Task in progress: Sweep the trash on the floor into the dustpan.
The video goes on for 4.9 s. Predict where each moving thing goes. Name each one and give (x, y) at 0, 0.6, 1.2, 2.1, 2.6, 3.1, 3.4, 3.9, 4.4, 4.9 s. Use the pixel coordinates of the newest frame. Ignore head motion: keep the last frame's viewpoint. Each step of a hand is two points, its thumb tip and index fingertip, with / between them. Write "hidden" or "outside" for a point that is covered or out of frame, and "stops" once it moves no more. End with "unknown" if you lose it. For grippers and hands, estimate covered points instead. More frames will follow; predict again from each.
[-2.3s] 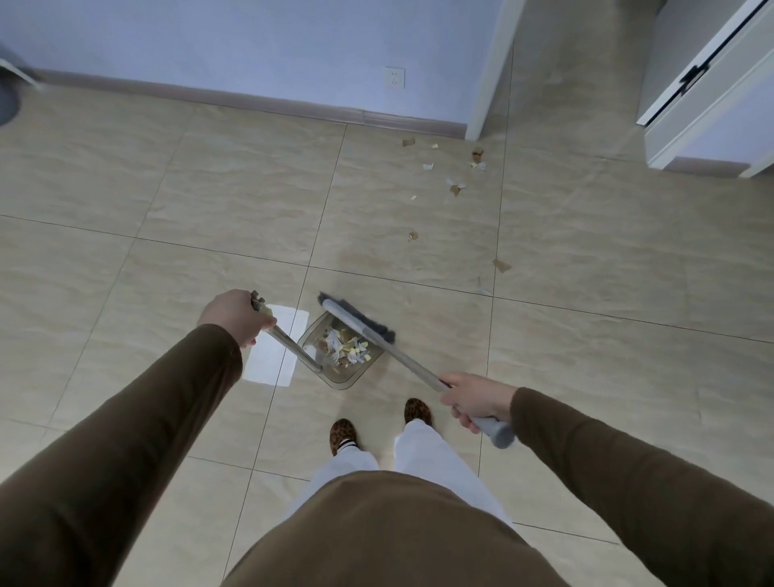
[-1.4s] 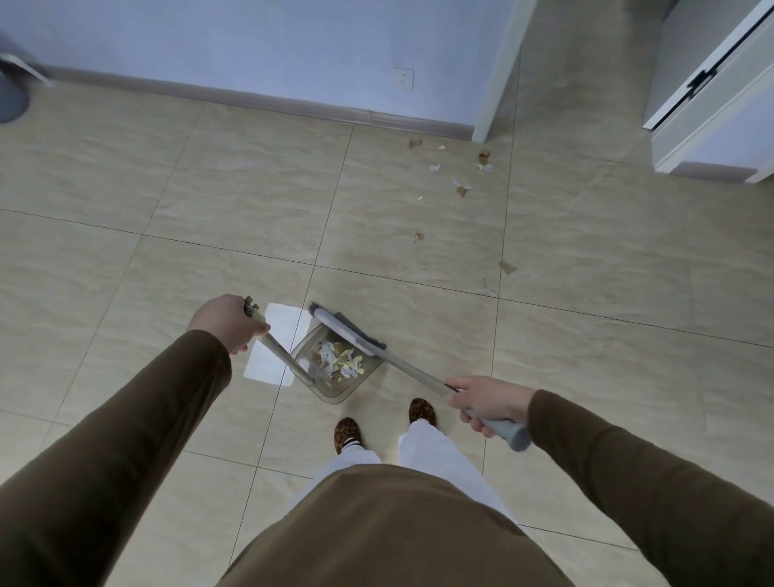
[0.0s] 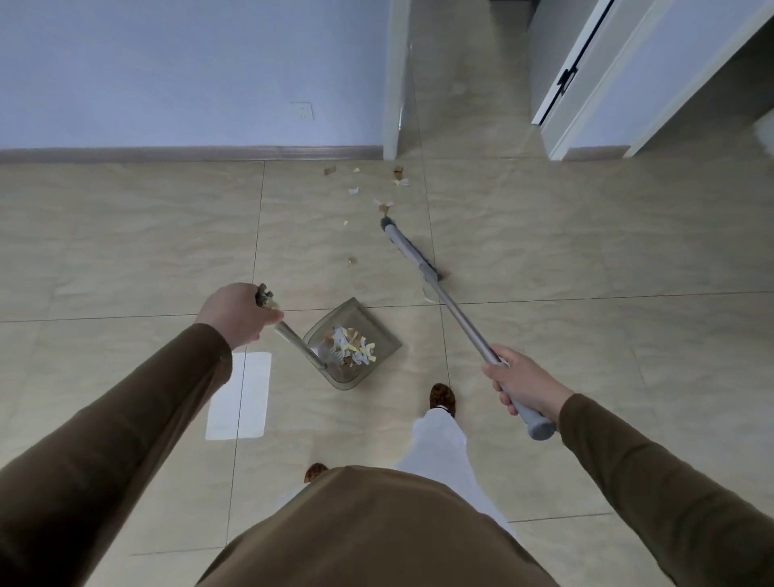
grey long-handled broom: (447, 303) (532, 232) (513, 267) (475, 239) (432, 168) (407, 137) (417, 160) (431, 159) (443, 170) (486, 96)
translucent grey long-handled dustpan: (345, 347) (450, 278) (444, 273) (404, 267) (369, 243) (389, 198) (391, 190) (389, 192) (385, 190) (403, 145)
pile of paper scraps: (353, 346) (466, 271) (448, 272) (406, 271) (372, 248) (390, 205) (391, 201) (391, 201) (385, 200) (404, 154)
left hand: (279, 313)/(262, 319) (397, 247)/(385, 249) (396, 248)/(383, 249) (345, 253)/(333, 261) (308, 231)/(300, 240) (327, 193)/(321, 203) (329, 183)/(325, 192) (330, 186)/(328, 194) (331, 182)/(327, 187) (351, 129)/(344, 139)
right hand: (487, 366)/(485, 345) (556, 274)/(550, 267) (587, 302)/(571, 295) (533, 277)/(521, 267) (472, 201)/(463, 197) (442, 156)/(434, 161) (458, 171)/(447, 180) (486, 167)/(468, 172) (506, 173)/(491, 178) (533, 111)/(519, 112)

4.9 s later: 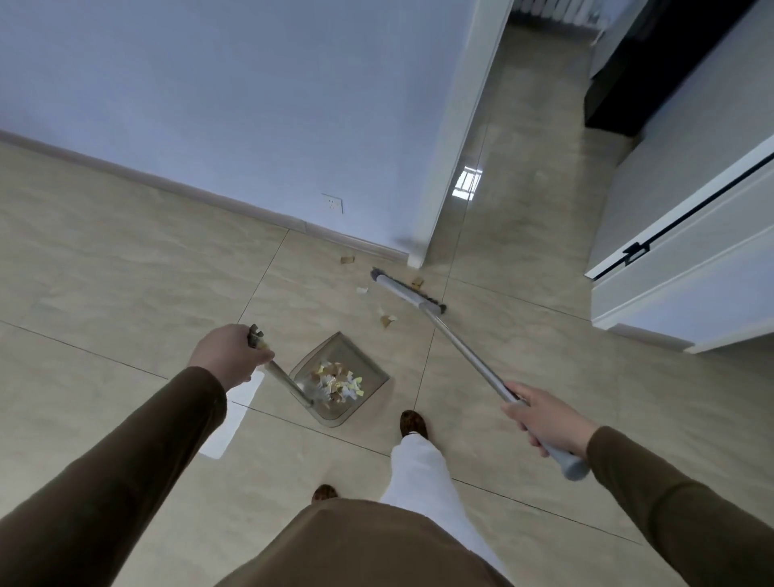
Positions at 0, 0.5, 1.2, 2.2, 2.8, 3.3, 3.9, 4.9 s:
grey long-handled broom: (463, 349) (509, 289) (484, 336) (371, 231) (417, 262) (451, 311) (428, 334) (432, 324)
translucent grey long-handled dustpan: (331, 382) (395, 319) (388, 320) (360, 302) (360, 303) (362, 319) (356, 330) (349, 333)
pile of paper scraps: (339, 382) (398, 323) (393, 320) (356, 329) (350, 349) (350, 349) (350, 349) (343, 355)
left hand: (266, 353)/(254, 361) (339, 292)/(330, 299) (332, 297)/(324, 303) (302, 296)/(291, 299) (305, 298)/(293, 305) (307, 302)/(297, 309) (307, 300)/(296, 305) (292, 316)/(284, 321)
right hand: (510, 406)/(500, 385) (533, 320)/(525, 320) (547, 378)/(529, 365) (421, 259)/(411, 249) (474, 290)/(458, 286) (517, 355)/(503, 340) (464, 365)/(453, 363) (501, 345)/(486, 339)

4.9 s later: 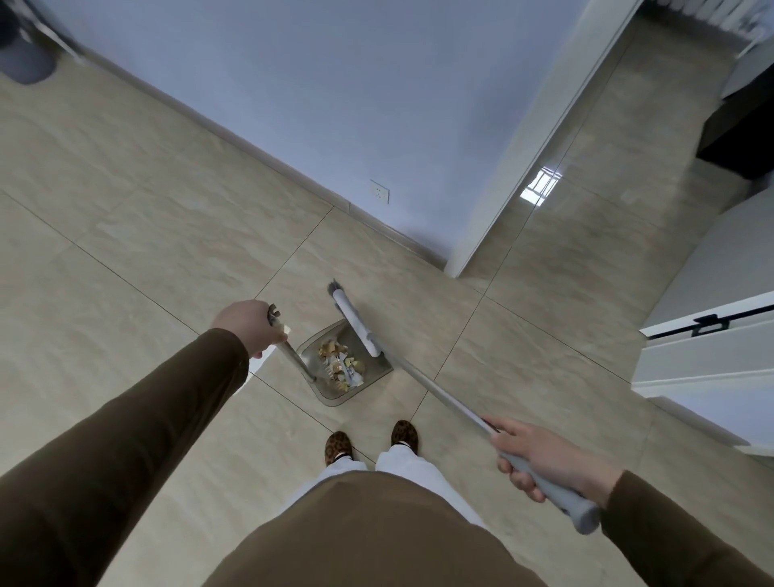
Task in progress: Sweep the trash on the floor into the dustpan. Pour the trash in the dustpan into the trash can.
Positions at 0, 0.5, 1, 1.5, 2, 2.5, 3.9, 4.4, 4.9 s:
grey long-handled broom: (426, 381) (411, 321) (302, 238) (108, 135) (3, 33) outside outside outside outside
translucent grey long-handled dustpan: (336, 363) (338, 355) (250, 294) (78, 205) outside outside outside outside outside
pile of paper scraps: (341, 364) (340, 359) (273, 312) (153, 251) (78, 175) (2, 109) outside outside outside
left hand: (280, 332)/(271, 335) (267, 319)/(252, 324) (158, 277)/(145, 280) outside outside outside outside outside outside
right hand: (493, 435)/(482, 416) (447, 349)/(443, 344) (320, 236)/(324, 241) (127, 138)/(137, 148) (19, 34)/(36, 49) outside outside outside outside

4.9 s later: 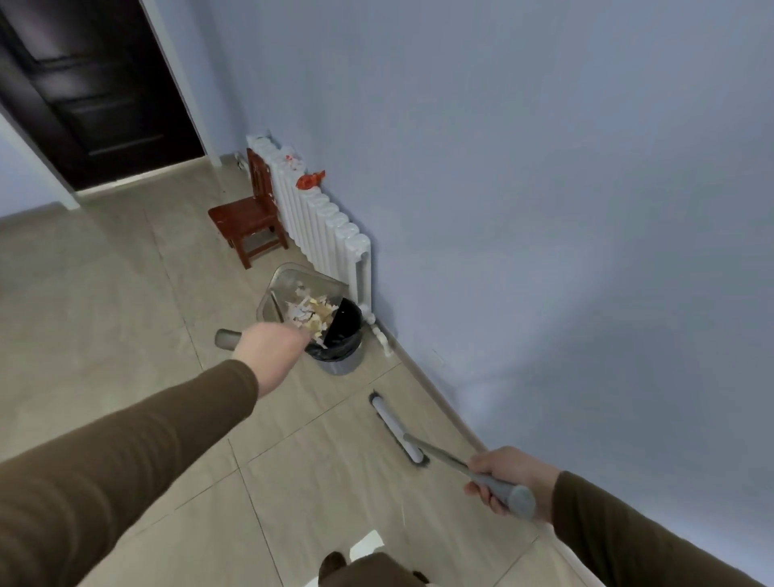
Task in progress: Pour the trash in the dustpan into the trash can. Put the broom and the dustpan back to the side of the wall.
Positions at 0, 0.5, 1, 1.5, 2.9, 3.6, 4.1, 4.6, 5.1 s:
grey long-handled broom: (441, 455) (461, 468) (448, 452) (423, 402) (410, 327) (427, 301) (424, 307) (420, 301) (418, 304)
translucent grey long-handled dustpan: (300, 305) (329, 313) (299, 317) (263, 384) (401, 348) (422, 327) (415, 321) (405, 315) (392, 309)
left hand: (270, 343)/(297, 329) (318, 393)/(329, 390) (255, 322)/(272, 316) (192, 280)/(190, 258) (397, 287)/(404, 286) (434, 278)/(432, 278) (435, 281)/(452, 245) (435, 274)/(450, 241) (431, 275)/(442, 233)
right hand: (472, 469)/(473, 473) (491, 481)/(492, 482) (476, 463)/(477, 466) (458, 385)/(460, 389) (428, 291)/(421, 313) (458, 271)/(447, 280) (456, 273)/(457, 285) (452, 263)/(447, 276) (452, 267)/(447, 276)

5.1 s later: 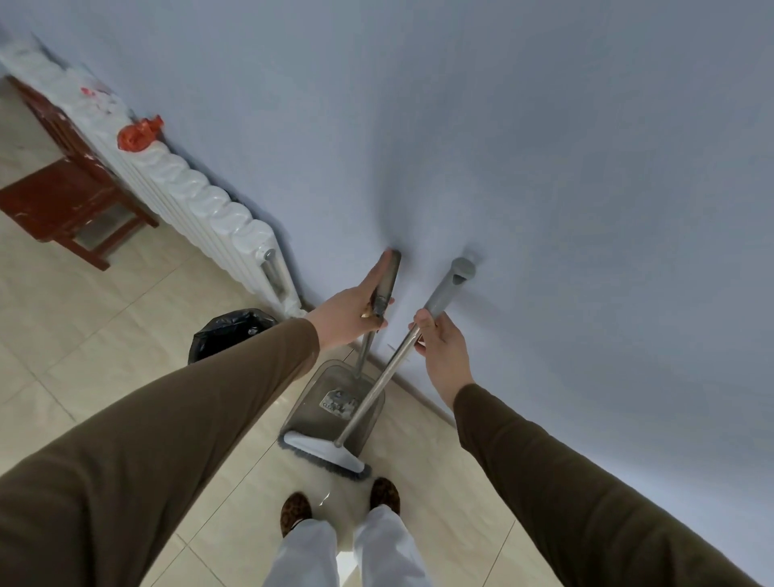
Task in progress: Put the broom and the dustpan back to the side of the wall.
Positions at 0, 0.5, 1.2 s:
left hand: (387, 323)/(391, 249) (378, 321)/(381, 250) (376, 328)/(376, 258)

